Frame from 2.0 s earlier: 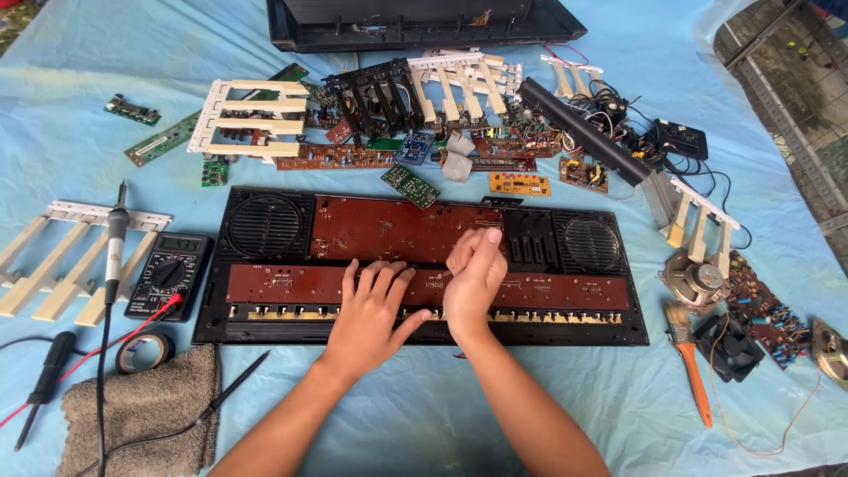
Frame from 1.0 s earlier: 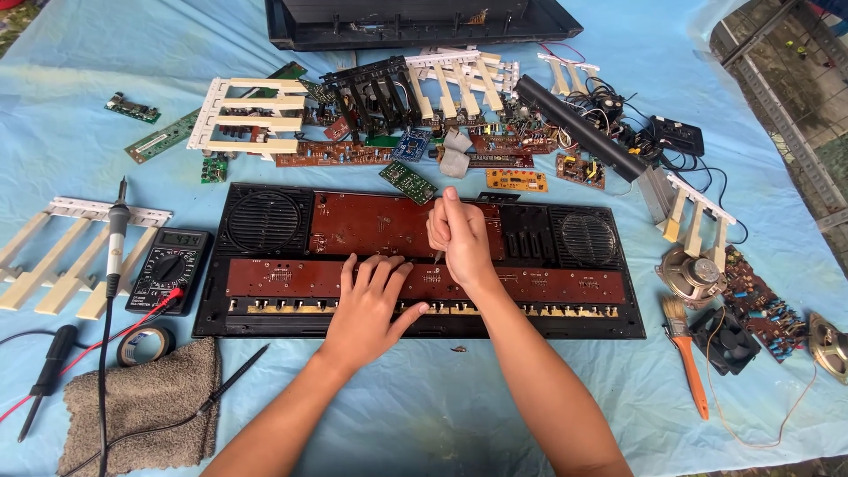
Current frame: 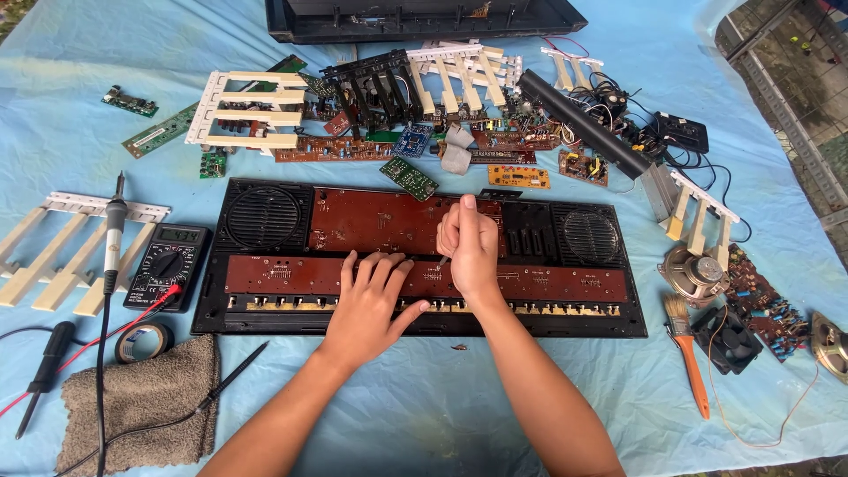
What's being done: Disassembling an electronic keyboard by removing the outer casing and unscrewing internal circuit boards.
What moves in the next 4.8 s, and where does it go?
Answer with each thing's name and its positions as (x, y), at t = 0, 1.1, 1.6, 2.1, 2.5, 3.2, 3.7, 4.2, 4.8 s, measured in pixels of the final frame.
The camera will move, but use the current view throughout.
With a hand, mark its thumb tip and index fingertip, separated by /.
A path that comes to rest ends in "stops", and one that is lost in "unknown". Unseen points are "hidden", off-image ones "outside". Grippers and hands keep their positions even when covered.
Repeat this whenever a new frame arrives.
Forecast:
small metal screwdriver: (453, 240) (455, 254) (458, 254) (464, 247) (461, 247) (467, 248) (456, 248) (469, 249) (459, 250)
right hand: (470, 196)/(455, 247) (446, 227)/(461, 273) (468, 218)/(456, 261) (474, 210)/(482, 252) (456, 214)/(471, 253) (483, 211)/(482, 257) (451, 221)/(467, 261) (485, 217)/(487, 259) (453, 225)/(474, 264)

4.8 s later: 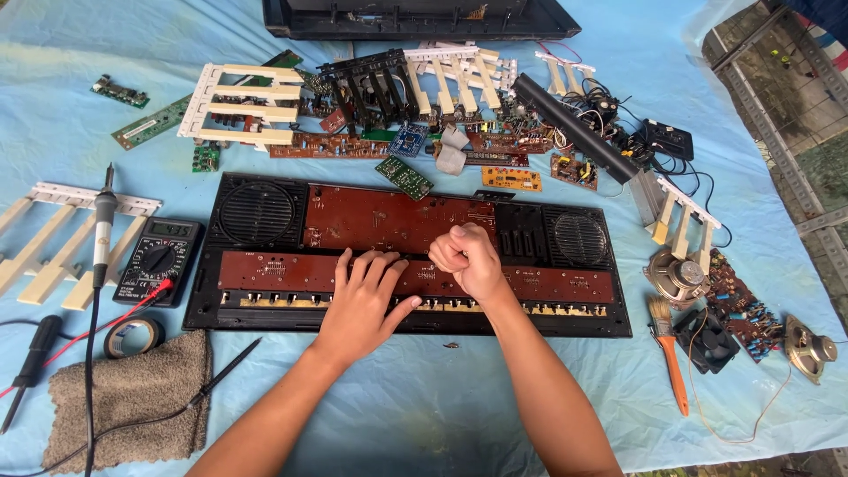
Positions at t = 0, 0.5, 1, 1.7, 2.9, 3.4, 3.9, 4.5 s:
small metal screwdriver: (454, 252) (463, 252) (456, 261) (453, 254) (515, 268) (641, 298) (600, 277) (587, 273)
right hand: (449, 227)/(469, 266) (483, 221)/(482, 265) (488, 236)/(455, 278) (444, 228)/(470, 265) (556, 246)/(516, 279) (714, 297)/(659, 298) (654, 263)/(611, 278) (630, 253)/(589, 270)

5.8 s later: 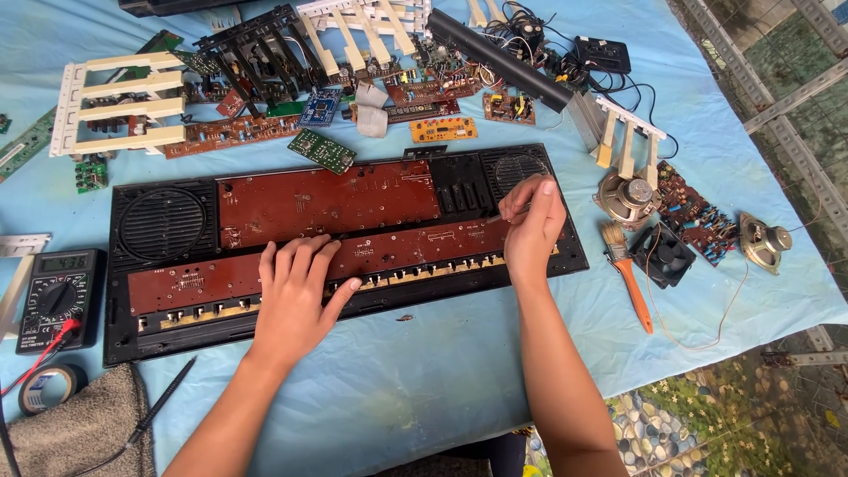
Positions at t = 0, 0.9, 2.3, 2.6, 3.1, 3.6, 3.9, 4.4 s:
small metal screwdriver: (521, 212) (509, 198) (515, 207) (515, 210) (509, 200) (515, 207) (521, 224) (506, 233)
right hand: (552, 181)/(518, 207) (530, 153)/(517, 193) (543, 175)/(527, 213) (552, 184)/(527, 217) (504, 178)/(520, 203) (559, 166)/(526, 205) (588, 188)/(538, 222) (562, 201)/(516, 233)

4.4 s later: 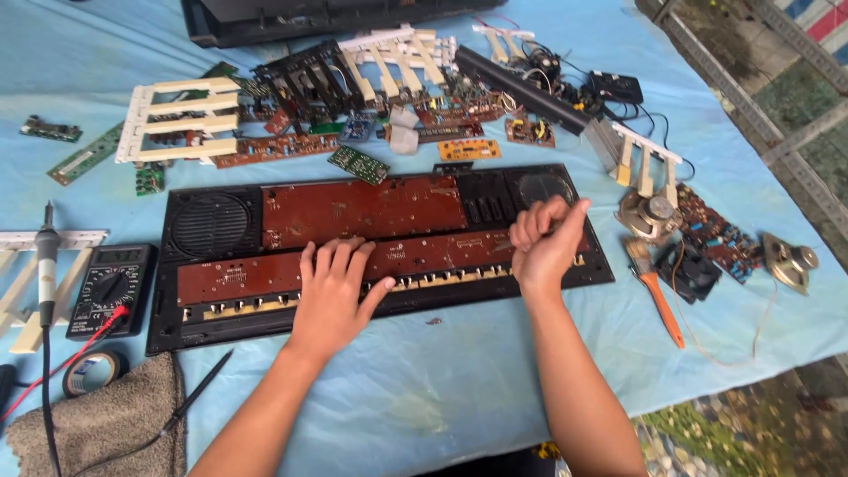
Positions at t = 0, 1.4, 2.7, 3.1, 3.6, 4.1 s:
small metal screwdriver: (535, 233) (526, 234) (512, 234) (515, 244) (508, 243) (500, 244)
right hand: (589, 201)/(545, 233) (582, 199)/(539, 232) (562, 191)/(525, 226) (562, 212)/(525, 245) (553, 210)/(513, 244) (540, 215)/(503, 250)

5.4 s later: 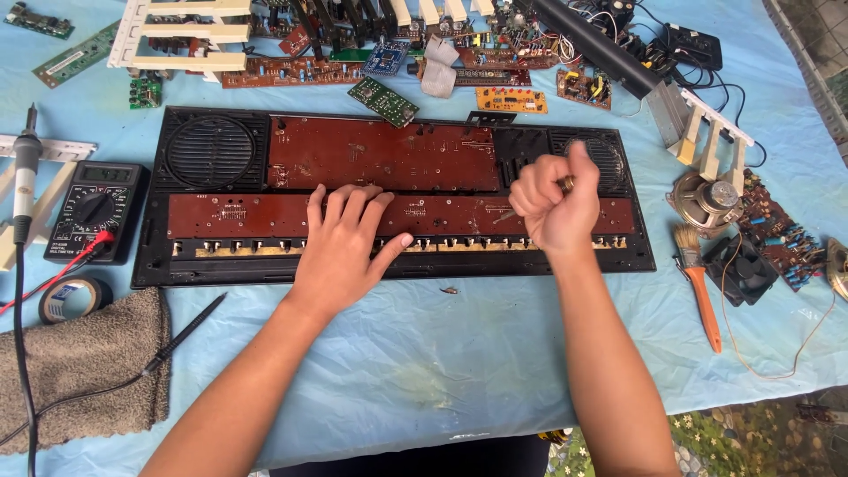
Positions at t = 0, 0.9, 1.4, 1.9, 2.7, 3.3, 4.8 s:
small metal screwdriver: (541, 197) (551, 213) (555, 223) (501, 240) (509, 242) (515, 230) (513, 252)
left hand: (408, 237)/(390, 199) (408, 238)/(389, 200) (407, 239)/(387, 198) (434, 285)/(415, 232) (411, 292)/(372, 195) (417, 257)/(367, 197) (393, 299)/(368, 212)
right hand: (578, 145)/(560, 202) (603, 175)/(558, 218) (618, 191)/(567, 227) (460, 214)/(473, 221) (454, 295)/(485, 193) (443, 271)/(480, 197) (462, 299)/(487, 215)

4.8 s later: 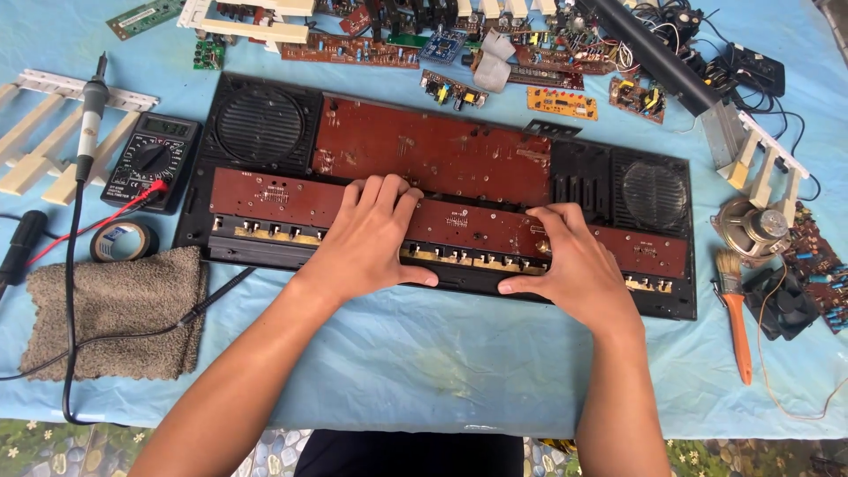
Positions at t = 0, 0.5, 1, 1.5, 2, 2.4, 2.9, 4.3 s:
black electronic keyboard with red-brown circuit boards: (440, 197) (437, 142) (436, 139) (438, 165) (450, 209) (445, 236) (442, 244) (461, 170)
small metal screwdriver: (554, 254) (553, 243) (560, 247) (569, 288) (561, 323) (562, 333) (564, 339) (592, 288)
left hand: (427, 286)/(415, 197) (411, 243)/(410, 162) (408, 204)/(396, 171) (392, 226)/(390, 218) (363, 267)/(386, 263) (407, 277)/(387, 288) (409, 285)/(399, 273) (404, 199)/(395, 212)
right hand: (497, 295)/(531, 215) (489, 251)/(540, 185) (481, 256)/(533, 187) (520, 255)/(529, 232) (532, 274)/(535, 273) (533, 284)/(541, 285) (535, 296)/(554, 312) (523, 267)/(577, 228)

